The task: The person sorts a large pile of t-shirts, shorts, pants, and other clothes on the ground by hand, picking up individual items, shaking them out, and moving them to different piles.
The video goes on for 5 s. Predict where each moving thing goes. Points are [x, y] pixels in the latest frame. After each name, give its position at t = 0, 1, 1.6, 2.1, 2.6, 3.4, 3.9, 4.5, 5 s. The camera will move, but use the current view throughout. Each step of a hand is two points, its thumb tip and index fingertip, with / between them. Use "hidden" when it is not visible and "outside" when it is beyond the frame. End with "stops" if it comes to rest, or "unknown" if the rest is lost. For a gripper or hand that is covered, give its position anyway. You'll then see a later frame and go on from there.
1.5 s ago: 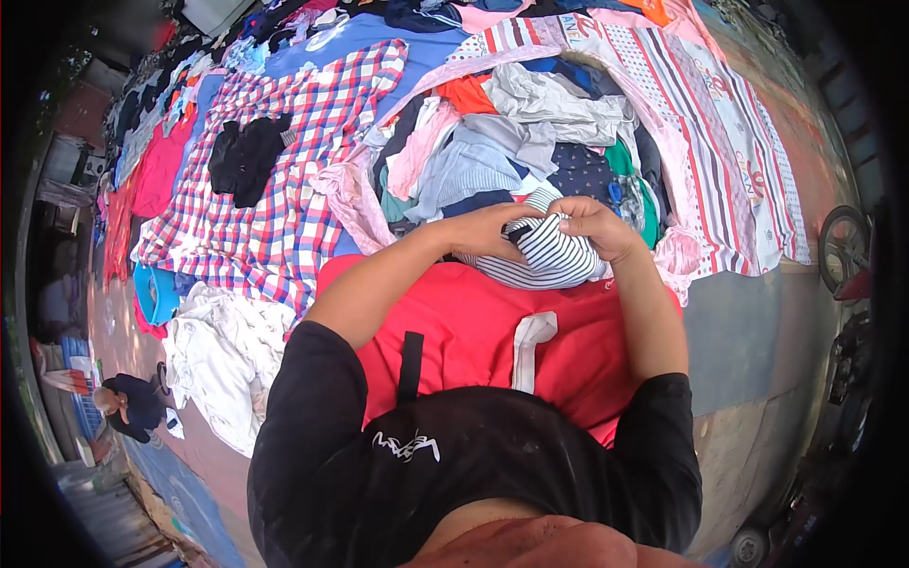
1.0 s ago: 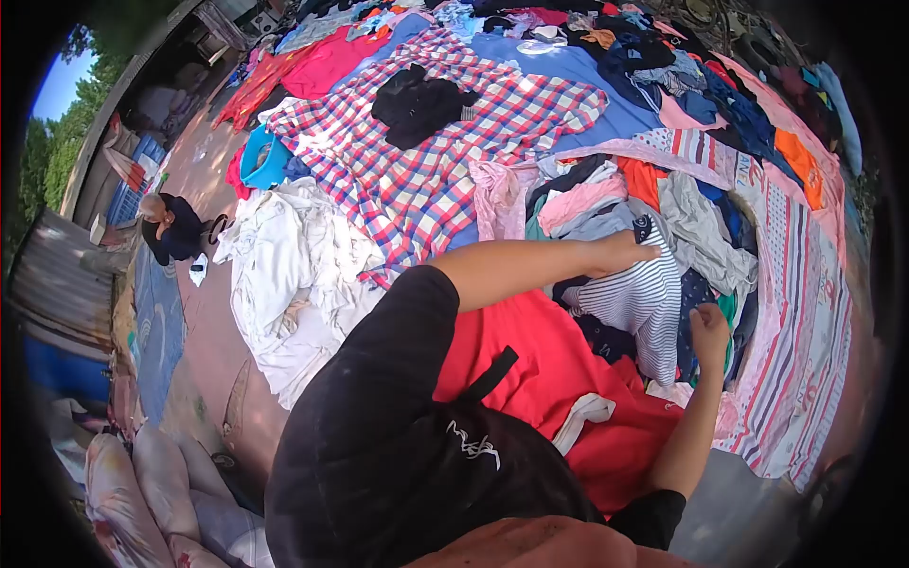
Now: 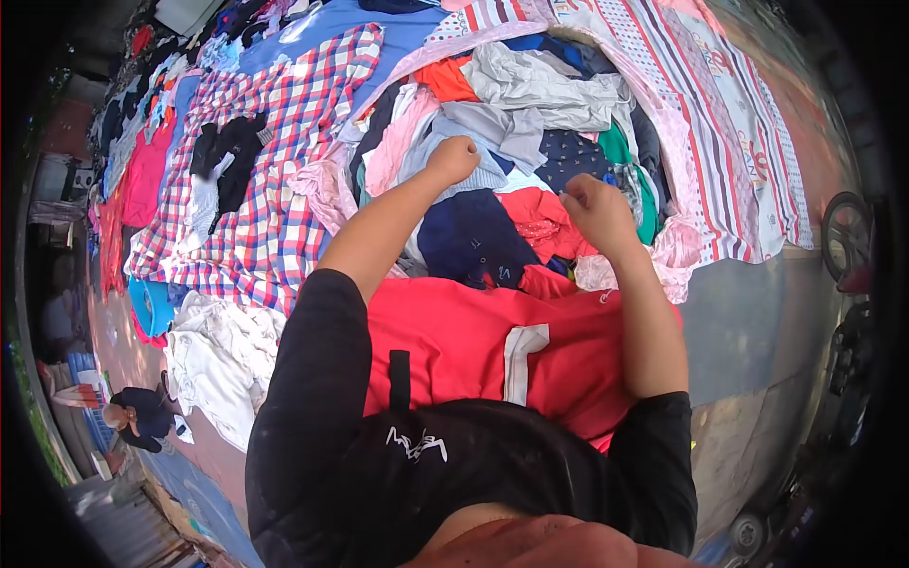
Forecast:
grey pants: [511, 132] [532, 234] [519, 187] [654, 366] [608, 90] [524, 212] [525, 203] [669, 223] [584, 135]
left hand: [477, 157]/[470, 150] [590, 422]/[583, 416] [508, 314]/[506, 292] [511, 256]/[513, 237] [216, 100]/[225, 91] [465, 186]/[455, 169] [475, 170]/[455, 157] [573, 211]/[573, 218] [364, 75]/[341, 23]
right hand: [567, 198]/[573, 191] [523, 196]/[525, 214] [588, 162]/[582, 151] [819, 349]/[810, 282] [841, 148]/[813, 115] [628, 218]/[628, 214] [610, 210]/[618, 212] [781, 187]/[758, 181] [785, 183]/[802, 145]

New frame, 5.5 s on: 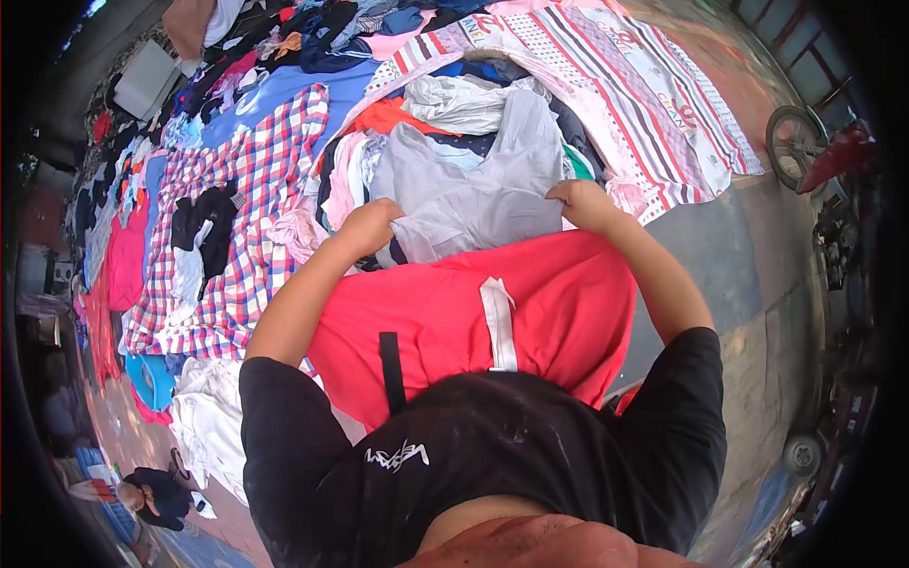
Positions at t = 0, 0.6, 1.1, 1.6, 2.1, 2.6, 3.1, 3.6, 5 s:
grey pants: [476, 196] [459, 240] [689, 58] [680, 98] stops
large red sheet: [626, 402] [626, 402] [626, 402] [626, 402] [680, 451] [662, 450] [635, 483] [632, 482] [624, 429]
pale yellow patterned cloth: hidden [696, 390] [696, 390] [696, 390] [696, 390] [696, 390] [696, 390] [696, 390] [591, 448]
left hand: [391, 226]/[401, 223] [419, 194]/[419, 171] [450, 213]/[448, 192] [440, 248]/[442, 236] [465, 248]/[467, 236] [450, 260]/[451, 247] [456, 259]/[459, 253] [446, 262]/[451, 258] [476, 260]/[479, 254]
right hand: [569, 206]/[552, 198] [511, 217]/[490, 212] [714, 121]/[715, 117] [607, 365]/[605, 364] [653, 448]/[672, 463] [617, 442]/[641, 442] [564, 520]/[563, 524] [508, 489]/[498, 491] [577, 441]/[601, 437]

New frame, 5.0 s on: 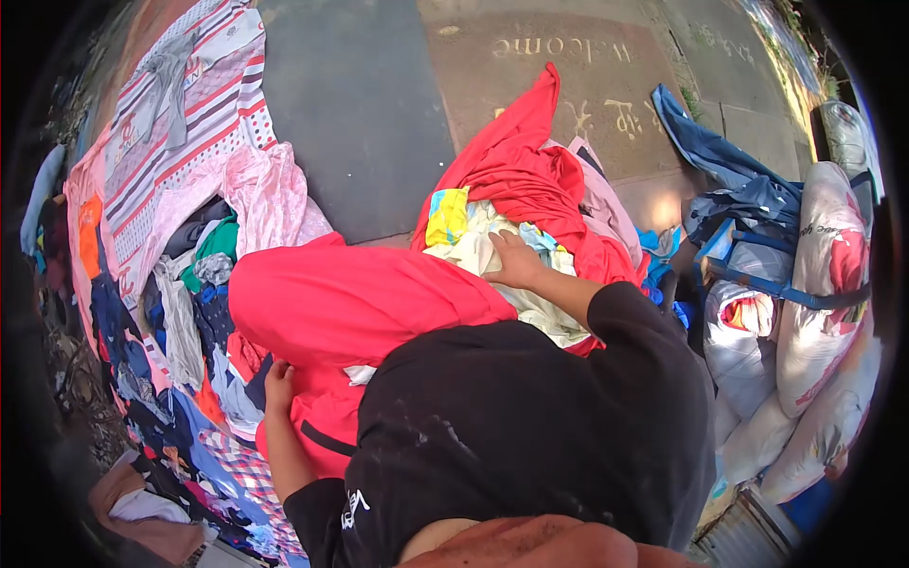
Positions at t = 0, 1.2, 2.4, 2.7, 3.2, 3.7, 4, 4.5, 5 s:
large red sheet: [525, 177] [525, 177] [525, 177] [494, 162] [432, 31] outside [114, 108] [145, 248] [236, 253]
pale yellow patterned cloth: [497, 256] [724, 253] [492, 249] stops
left hand: [291, 368]/[288, 361] [287, 349]/[284, 335] [289, 366]/[283, 358] [297, 385]/[291, 376] [271, 387]/[265, 377] [211, 365]/[195, 345] [179, 274]/[167, 239] [207, 201]/[198, 183] [233, 218]/[249, 194]

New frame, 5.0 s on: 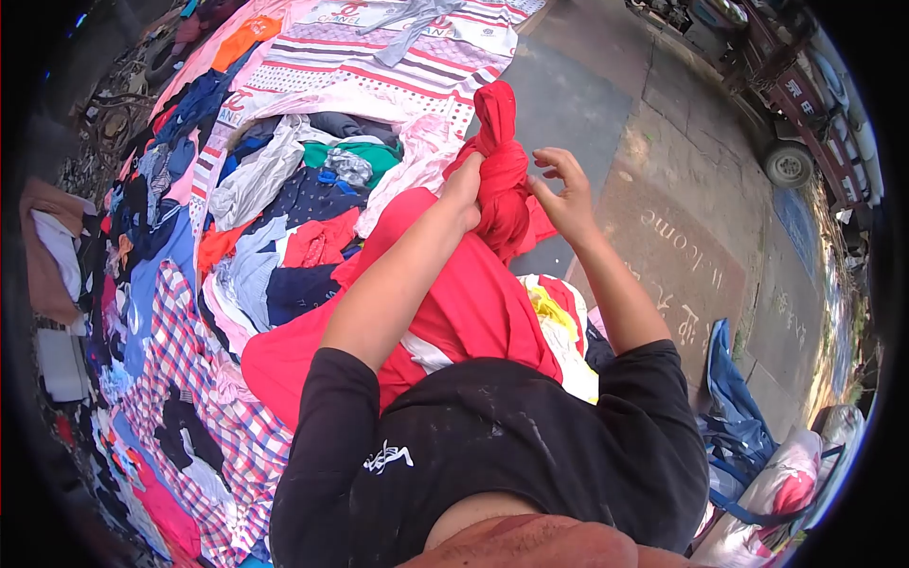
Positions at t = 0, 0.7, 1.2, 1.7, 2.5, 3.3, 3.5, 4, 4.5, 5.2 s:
large red sheet: [500, 177] [501, 183] [489, 214] [492, 173] [476, 160] [381, 176] [404, 180] [431, 164] [391, 164] [343, 230]
left hand: [487, 156]/[507, 156] [496, 178]/[480, 187] [467, 187]/[463, 177] [443, 152]/[458, 144] [389, 116]/[391, 107] [320, 202]/[326, 210] [366, 198]/[360, 192] [346, 134]/[350, 136] [139, 225]/[142, 225] [205, 322]/[216, 323]
right hand: [531, 177]/[541, 151] [531, 174]/[534, 172] [507, 209]/[507, 209] [659, 175]/[653, 171] [665, 128]/[676, 123] [418, 144]/[426, 139] [416, 152]/[421, 137] [463, 174]/[475, 133] [677, 59]/[676, 65] [550, 93]/[556, 87]

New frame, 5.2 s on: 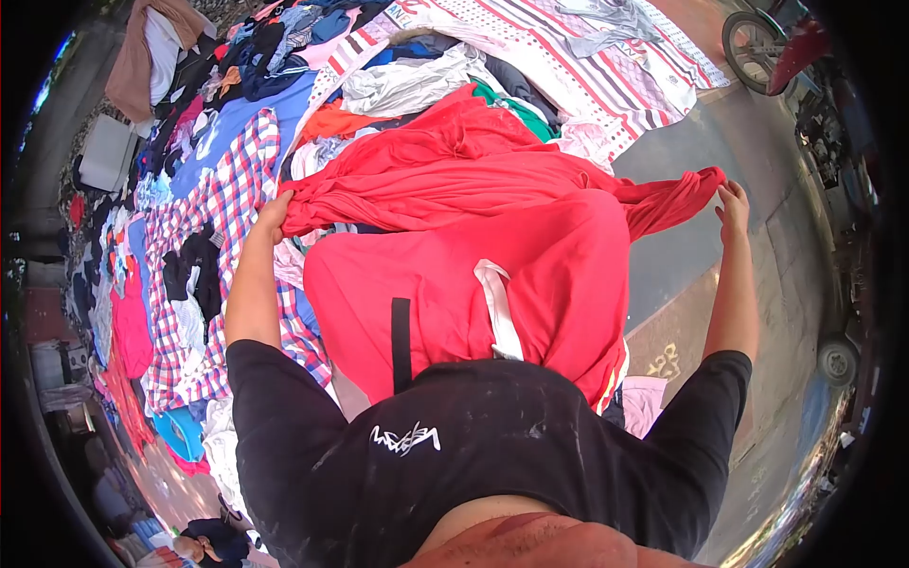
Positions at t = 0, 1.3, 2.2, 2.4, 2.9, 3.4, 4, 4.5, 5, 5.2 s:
large red sheet: [469, 177] outside hidden hidden hidden hidden hidden hidden [844, 197] [813, 214]
left hand: [291, 188]/[301, 194] outside unknown
right hand: [723, 183]/[727, 179] [428, 98]/[458, 77] unknown

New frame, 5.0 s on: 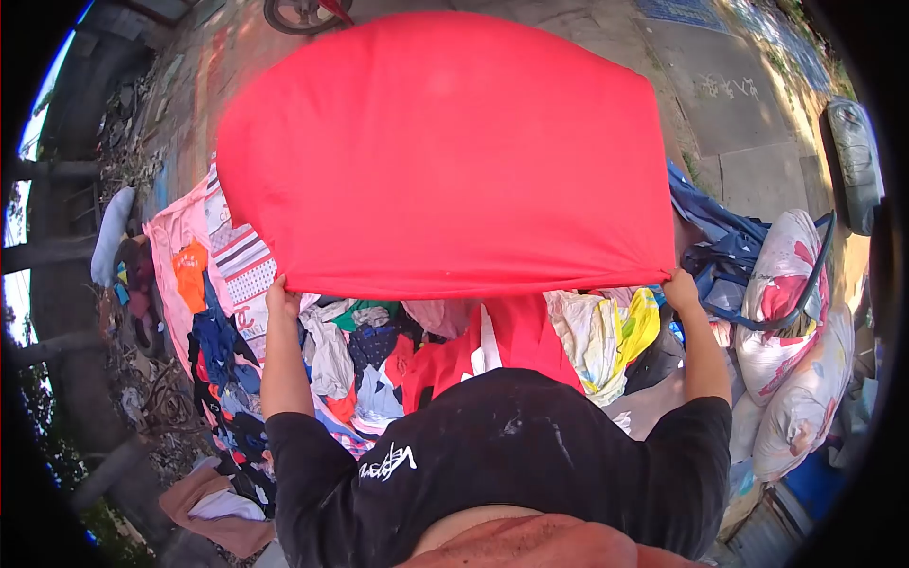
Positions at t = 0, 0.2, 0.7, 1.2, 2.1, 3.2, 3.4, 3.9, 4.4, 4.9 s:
large red sheet: [454, 163] [467, 131] [492, 116] [479, 111] outside [522, 232] [518, 178] [508, 146] [516, 132] [502, 134]
left hand: [282, 274]/[285, 269] [310, 253]/[317, 247] [353, 222]/[363, 221] [347, 216]/[355, 216] unknown
right hand: [668, 283]/[664, 276] [664, 265]/[665, 268] [662, 253]/[665, 256] [655, 203]/[652, 211] unknown

